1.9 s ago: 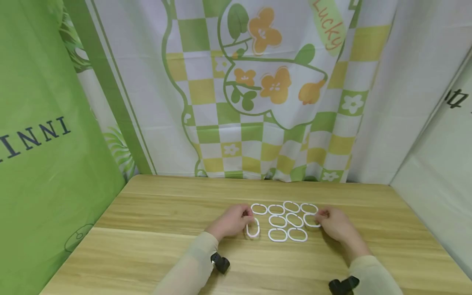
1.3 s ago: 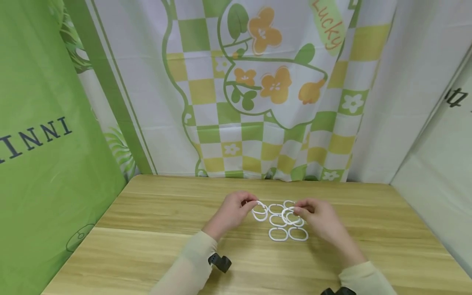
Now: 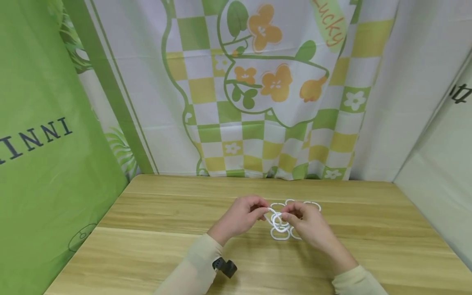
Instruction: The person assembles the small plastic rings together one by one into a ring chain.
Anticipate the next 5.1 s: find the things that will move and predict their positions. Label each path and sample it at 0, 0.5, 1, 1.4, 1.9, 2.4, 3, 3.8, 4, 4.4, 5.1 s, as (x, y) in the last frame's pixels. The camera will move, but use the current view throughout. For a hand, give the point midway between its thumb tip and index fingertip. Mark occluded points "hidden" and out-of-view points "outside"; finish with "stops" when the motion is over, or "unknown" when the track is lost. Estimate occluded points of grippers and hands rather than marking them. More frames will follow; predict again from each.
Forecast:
white plastic ring: (274, 218) (275, 220) (278, 223) (273, 227) (271, 221) (266, 224) (264, 227) (264, 226) (264, 226) (266, 229) (265, 234)
white plastic ring: (281, 222) (278, 224) (280, 220) (278, 218) (276, 214) (274, 215) (269, 216) (269, 216) (270, 217) (273, 219) (275, 225)
white plastic ring: (313, 207) (313, 207) (313, 207) (313, 207) (313, 207) (310, 206) (311, 212) (299, 210) (293, 212) (281, 219) (278, 228)
right hand: (285, 214) (284, 214) (286, 209) (284, 209) (309, 199) (317, 201) (319, 208) (304, 204) (298, 205) (287, 210) (281, 218)

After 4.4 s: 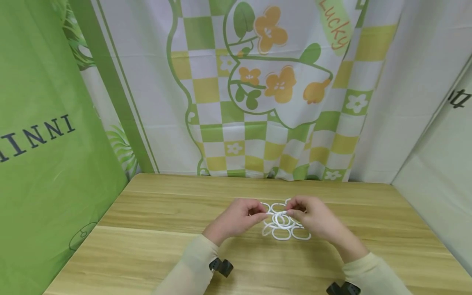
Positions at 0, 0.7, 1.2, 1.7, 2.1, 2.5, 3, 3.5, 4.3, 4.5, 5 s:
white plastic ring: (268, 229) (267, 234) (268, 234) (269, 231) (270, 227) (270, 237) (276, 236) (268, 238) (264, 243) (269, 258) (272, 265)
white plastic ring: (275, 220) (277, 225) (277, 225) (276, 221) (270, 217) (271, 222) (277, 223) (269, 227) (264, 236) (267, 244) (273, 253)
white plastic ring: (285, 220) (281, 228) (279, 225) (277, 213) (275, 211) (274, 214) (275, 214) (266, 217) (264, 227) (265, 233) (271, 241)
white plastic ring: (298, 218) (298, 218) (298, 218) (298, 218) (298, 218) (298, 218) (298, 218) (300, 223) (290, 232) (284, 241) (276, 248)
left hand: (270, 215) (272, 218) (272, 218) (272, 213) (269, 211) (270, 212) (270, 213) (261, 215) (258, 223) (260, 229) (265, 236)
right hand: (289, 210) (284, 219) (285, 215) (285, 206) (292, 203) (308, 210) (306, 217) (307, 218) (295, 222) (287, 230) (279, 235)

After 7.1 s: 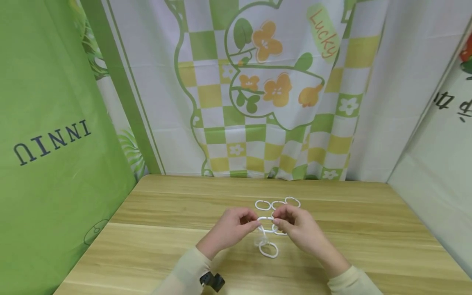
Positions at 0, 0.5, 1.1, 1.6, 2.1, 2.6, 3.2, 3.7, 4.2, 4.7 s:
white plastic ring: (268, 249) (269, 248) (267, 249) (267, 252) (267, 252) (268, 251) (272, 256) (273, 262) (270, 258) (265, 253)
white plastic ring: (268, 225) (263, 222) (264, 223) (264, 226) (265, 226) (268, 233) (270, 237) (270, 245) (262, 237) (259, 237)
white plastic ring: (301, 233) (301, 233) (301, 233) (303, 236) (294, 229) (280, 236) (274, 239) (271, 231) (265, 225) (264, 227)
left hand: (263, 222) (259, 219) (259, 220) (260, 221) (261, 222) (266, 228) (266, 230) (267, 232) (261, 225) (260, 225)
right hand: (276, 219) (294, 214) (309, 229) (308, 230) (297, 220) (282, 227) (278, 228) (277, 222) (282, 216) (288, 224)

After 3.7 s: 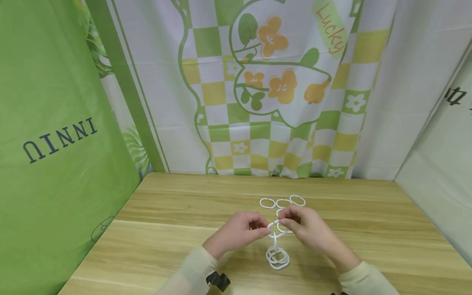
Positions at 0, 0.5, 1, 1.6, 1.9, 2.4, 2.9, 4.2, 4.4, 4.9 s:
white plastic ring: (278, 260) (276, 256) (270, 251) (271, 251) (271, 251) (271, 250) (271, 251) hidden hidden hidden
white plastic ring: (275, 243) (268, 235) (264, 235) (263, 236) (262, 236) (261, 236) hidden hidden hidden hidden
white plastic ring: (286, 227) (286, 227) (286, 227) (287, 234) (289, 232) (289, 225) (280, 231) (274, 227) stops
left hand: (272, 230) (266, 223) (265, 223) (266, 223) (265, 223) (264, 223) (267, 226) (270, 230) (267, 227) (266, 225)
right hand: (282, 220) (288, 214) (293, 222) (294, 227) (293, 225) (292, 217) (284, 221) (281, 218) (282, 218) (304, 198)

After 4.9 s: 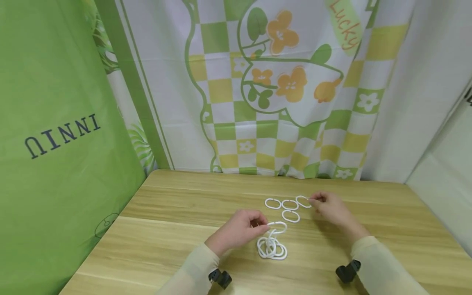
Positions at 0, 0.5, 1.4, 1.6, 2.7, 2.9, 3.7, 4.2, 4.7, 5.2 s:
white plastic ring: (304, 202) (304, 202) (304, 213) (301, 216) (283, 234) (282, 237) (280, 240) (282, 234) stops
right hand: (311, 200) (312, 202) (310, 210) (307, 212) (287, 223) (286, 227) (286, 230) (287, 224) (296, 212) (300, 213)

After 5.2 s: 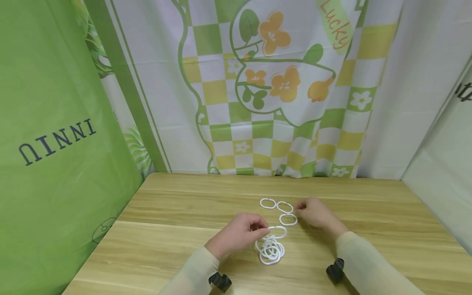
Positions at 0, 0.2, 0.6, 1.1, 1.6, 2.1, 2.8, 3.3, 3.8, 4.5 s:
white plastic ring: (288, 220) (288, 219) (290, 223) (294, 215) (289, 218) (282, 232) (279, 241) (278, 236) (275, 229) (274, 229)
right hand: (297, 212) (294, 214) (297, 217) (300, 211) (293, 210) (284, 223) (283, 230) (281, 226) (281, 220) (296, 203)

